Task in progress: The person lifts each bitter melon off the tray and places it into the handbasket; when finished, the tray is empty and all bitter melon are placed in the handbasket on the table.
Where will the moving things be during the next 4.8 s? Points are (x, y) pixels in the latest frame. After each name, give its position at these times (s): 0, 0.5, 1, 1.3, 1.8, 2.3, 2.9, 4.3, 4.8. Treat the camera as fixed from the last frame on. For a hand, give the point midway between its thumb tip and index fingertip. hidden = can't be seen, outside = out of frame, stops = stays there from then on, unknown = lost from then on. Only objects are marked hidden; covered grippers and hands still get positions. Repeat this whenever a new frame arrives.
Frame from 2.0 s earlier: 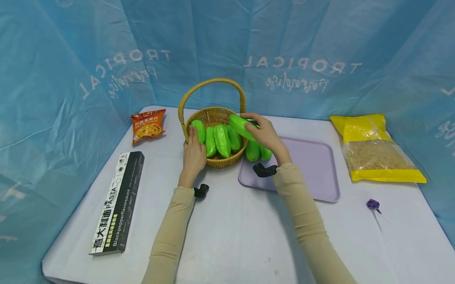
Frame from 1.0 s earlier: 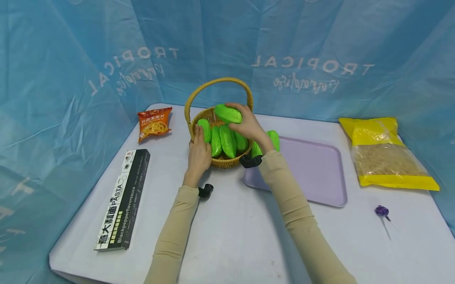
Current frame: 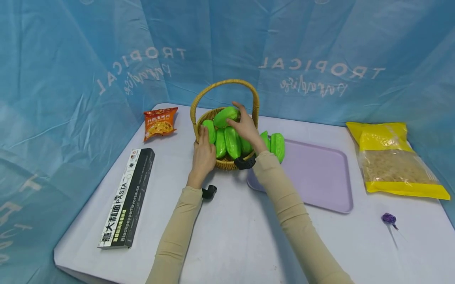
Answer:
green bitter melon: (226, 117) (232, 121) stops
green bitter melon: (277, 147) (277, 147) (277, 147) (277, 147) (277, 147) (277, 147) (281, 150) (281, 128) (266, 128)
right hand: (225, 110) (229, 114) (237, 121) (248, 123) (267, 128) (274, 137) (271, 142) (277, 127) (262, 128)

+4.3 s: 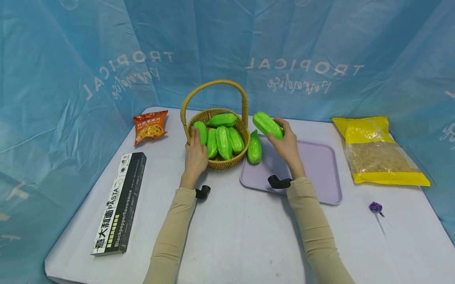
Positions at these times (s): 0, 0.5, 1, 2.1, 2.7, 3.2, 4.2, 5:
green bitter melon: (268, 125) (253, 126) (242, 124) (221, 116) (217, 119) stops
right hand: (266, 126) (252, 127) (241, 123) (222, 111) (216, 115) (216, 118) (245, 129) (250, 141)

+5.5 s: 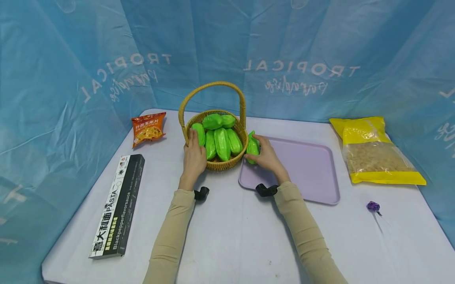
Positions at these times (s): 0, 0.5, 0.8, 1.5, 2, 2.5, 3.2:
green bitter melon: (252, 148) (257, 143) (265, 139) (259, 136) (247, 134) (236, 134) (233, 134)
right hand: (244, 145) (252, 143) (261, 138) (255, 132) (242, 131) (232, 130) (226, 135)

